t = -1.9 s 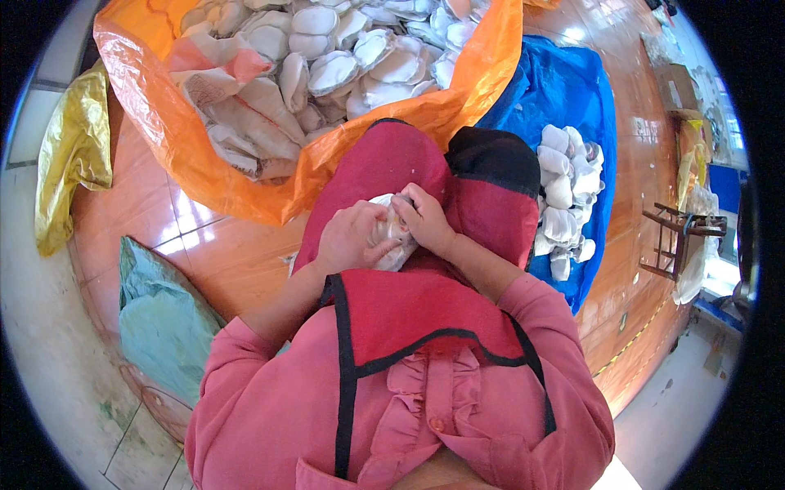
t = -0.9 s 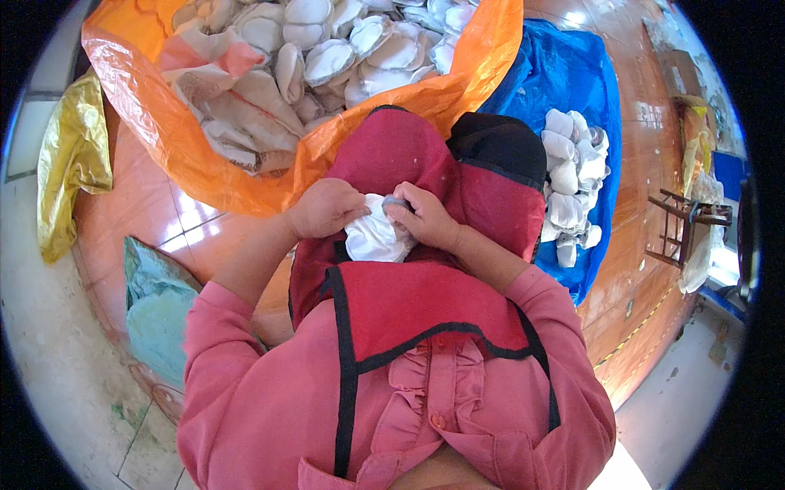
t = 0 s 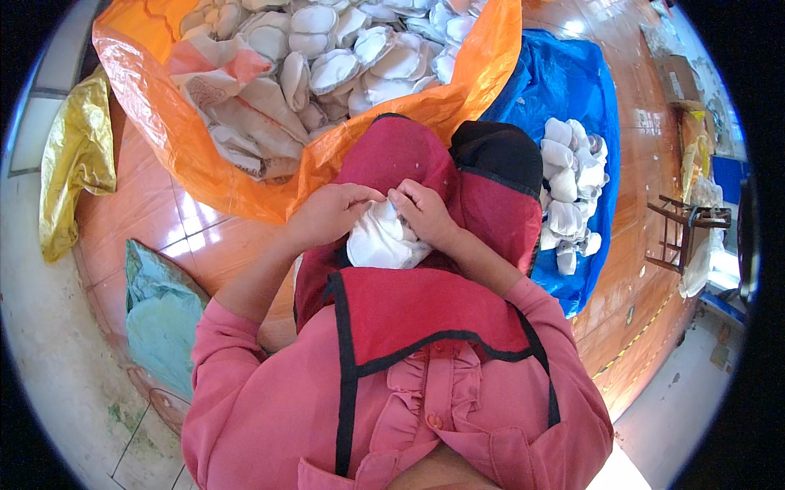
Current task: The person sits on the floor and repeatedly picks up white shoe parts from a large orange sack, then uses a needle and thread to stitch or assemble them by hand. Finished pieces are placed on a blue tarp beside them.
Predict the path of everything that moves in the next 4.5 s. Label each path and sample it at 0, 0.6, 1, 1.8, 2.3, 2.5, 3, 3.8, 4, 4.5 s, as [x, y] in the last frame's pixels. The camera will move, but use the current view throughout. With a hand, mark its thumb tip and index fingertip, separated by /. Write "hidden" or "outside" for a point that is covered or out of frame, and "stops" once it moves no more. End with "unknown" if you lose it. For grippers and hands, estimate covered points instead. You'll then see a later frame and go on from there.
white and gray fabric piece: [384, 238] [391, 235] [385, 231] [383, 240] [387, 239] [384, 241] [380, 240] [398, 216] stops
left hand: [380, 210]/[374, 203] [396, 232]/[375, 191] [388, 223]/[371, 188] [391, 235]/[389, 190] [388, 237]/[392, 204] [384, 242]/[387, 214] [371, 254]/[383, 227] [385, 214]/[379, 191] [382, 210]/[373, 188] [392, 222]/[386, 195]
right hand: [391, 195]/[397, 204] [382, 188]/[391, 193] [383, 204]/[393, 198] [377, 221]/[388, 214] [382, 217]/[383, 216] [385, 221]/[386, 222] [385, 232]/[396, 234] [399, 203]/[407, 206] [395, 203]/[402, 205] [399, 196]/[398, 195]

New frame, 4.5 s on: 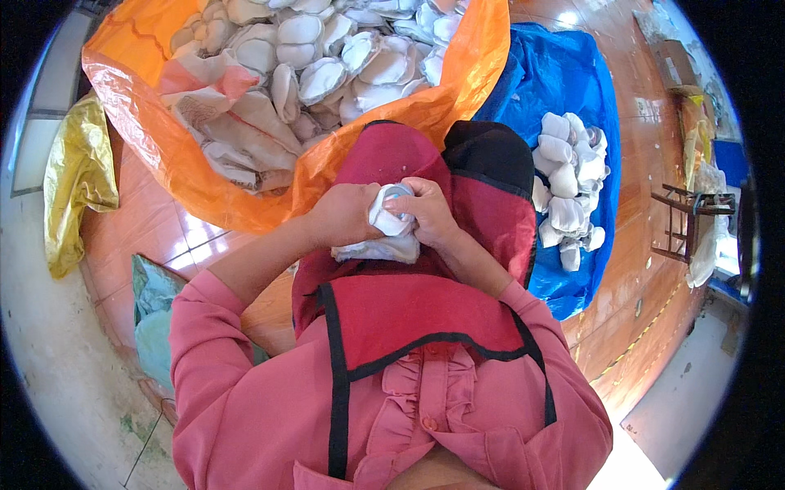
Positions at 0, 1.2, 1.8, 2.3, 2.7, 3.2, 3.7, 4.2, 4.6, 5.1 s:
white and gray fabric piece: [388, 225] [376, 243] [354, 231] [386, 231] [375, 237] [375, 241] [377, 232] [382, 238] [381, 236] [378, 233]
left hand: [384, 231]/[377, 204] [373, 250]/[388, 232] [341, 221]/[368, 203] [374, 234]/[377, 193] [368, 225]/[370, 207] [377, 237]/[371, 217] [375, 221]/[364, 209] [374, 233]/[366, 219] [369, 230]/[361, 218] [365, 227]/[357, 215]
right hand: [388, 205]/[388, 203] [408, 227]/[383, 200] [382, 234]/[372, 184] [394, 218]/[385, 192] [388, 223]/[378, 196] [388, 227]/[377, 204] [383, 210]/[375, 198] [391, 221]/[378, 202] [382, 218]/[377, 201] [375, 209]/[376, 196]

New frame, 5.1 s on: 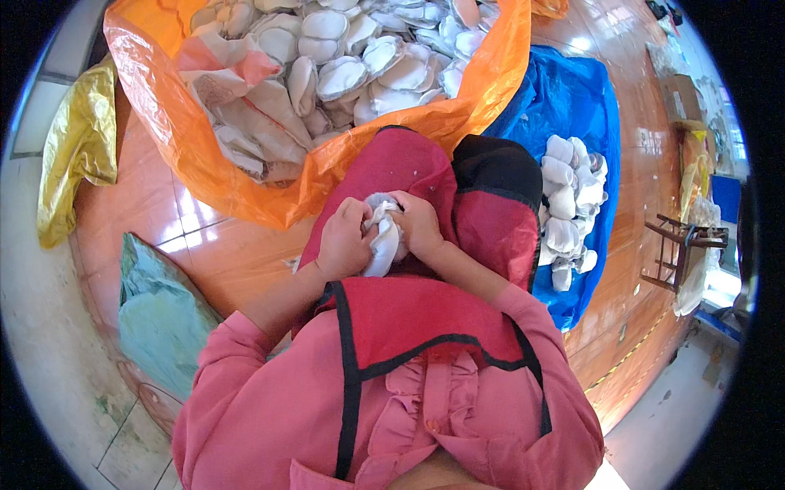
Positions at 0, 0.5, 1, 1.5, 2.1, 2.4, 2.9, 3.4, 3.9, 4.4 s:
white and gray fabric piece: [384, 235] [371, 236] [368, 238] [366, 242] [362, 244] [361, 245] [359, 242] [359, 243] [359, 247] [343, 253]
left hand: [372, 228]/[366, 215] [356, 232]/[345, 224] [356, 238]/[349, 217] [357, 243]/[352, 226] [357, 245]/[347, 232] [358, 245]/[347, 233] [356, 239]/[344, 229] [355, 238]/[342, 230] [355, 251]/[345, 235] [342, 252]/[337, 219]
right hand: [383, 212]/[384, 199] [390, 230]/[383, 214] [377, 234]/[378, 216] [373, 239]/[377, 219] [367, 245]/[373, 225] [367, 246]/[373, 226] [367, 244]/[376, 224] [367, 243]/[373, 218] [366, 250]/[373, 225] [344, 261]/[357, 235]

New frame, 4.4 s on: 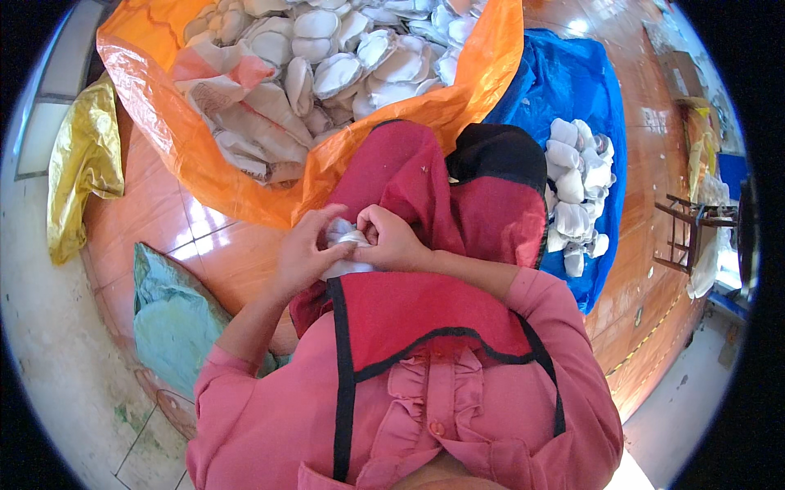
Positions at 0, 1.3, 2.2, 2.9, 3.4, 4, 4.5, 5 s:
white and gray fabric piece: [347, 247] [381, 231] [383, 236] [370, 240] [374, 238] [374, 239] [390, 239] [392, 186]
left hand: [346, 247]/[340, 215] [362, 231]/[359, 218] [371, 242]/[362, 209] [358, 229]/[344, 217] [364, 241]/[348, 224] [377, 260]/[366, 236] [390, 247]/[364, 217] [380, 175]/[351, 155]
right hand: [349, 256]/[361, 229] [385, 239]/[393, 222] [393, 253]/[383, 218] [376, 261]/[370, 230] [384, 241]/[388, 228] [382, 240]/[383, 236] [399, 217]/[401, 226] [409, 177]/[408, 188]

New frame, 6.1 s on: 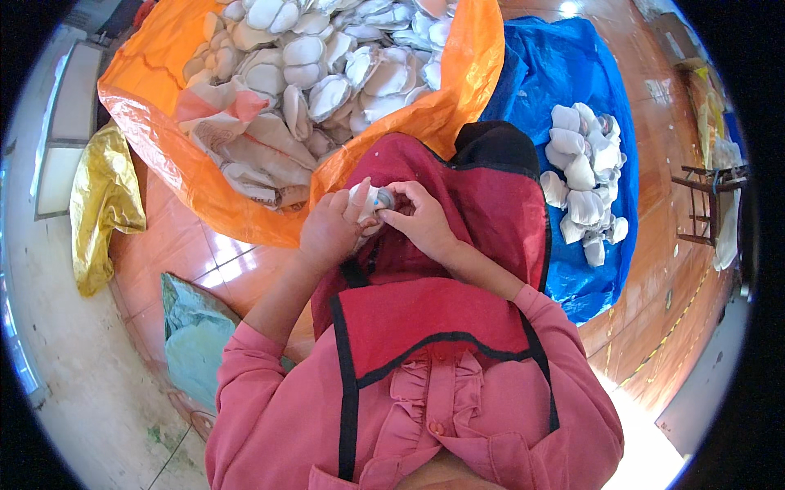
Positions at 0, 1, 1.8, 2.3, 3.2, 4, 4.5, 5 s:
white and gray fabric piece: [369, 205] [374, 208] [373, 207] [378, 211] [387, 215] [378, 214] [384, 211] [367, 212]
left hand: [375, 220]/[367, 179] [365, 194]/[362, 194] [351, 187]/[346, 179] [368, 194]/[364, 182] [382, 198]/[376, 182] [366, 192]/[367, 180] [378, 203]/[373, 183] [373, 221]/[359, 206]
right hand: [381, 214]/[384, 192] [387, 208]/[394, 197] [398, 205]/[399, 192] [393, 216]/[391, 196] [389, 215]/[386, 200] [388, 221]/[386, 198] [380, 221]/[384, 207] [369, 223]/[381, 210]

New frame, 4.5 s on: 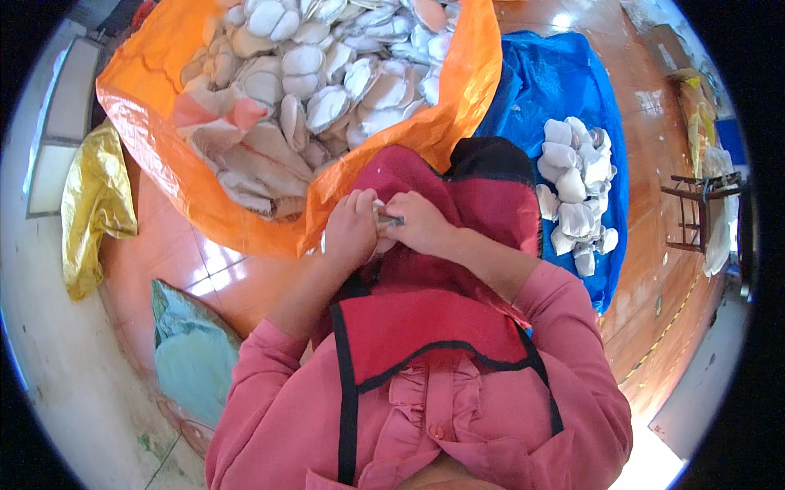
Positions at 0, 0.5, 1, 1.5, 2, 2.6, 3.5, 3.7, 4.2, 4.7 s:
white and gray fabric piece: [381, 224] [365, 225] [361, 223] [360, 222] [362, 214] [375, 212] [382, 221] stops
left hand: [375, 216]/[371, 196] [371, 234]/[359, 220] [355, 238]/[338, 230] [355, 233]/[339, 224] [353, 215]/[352, 199] [386, 238]/[380, 197] [382, 232]/[377, 206] [381, 230]/[376, 208] [388, 233]/[380, 204] [382, 237]/[382, 202]
right hand: [378, 234]/[381, 220] [367, 236]/[378, 223] [367, 229]/[374, 217] [366, 231]/[374, 213] [367, 221]/[376, 206] [369, 212]/[378, 206] [385, 231]/[387, 215] stops

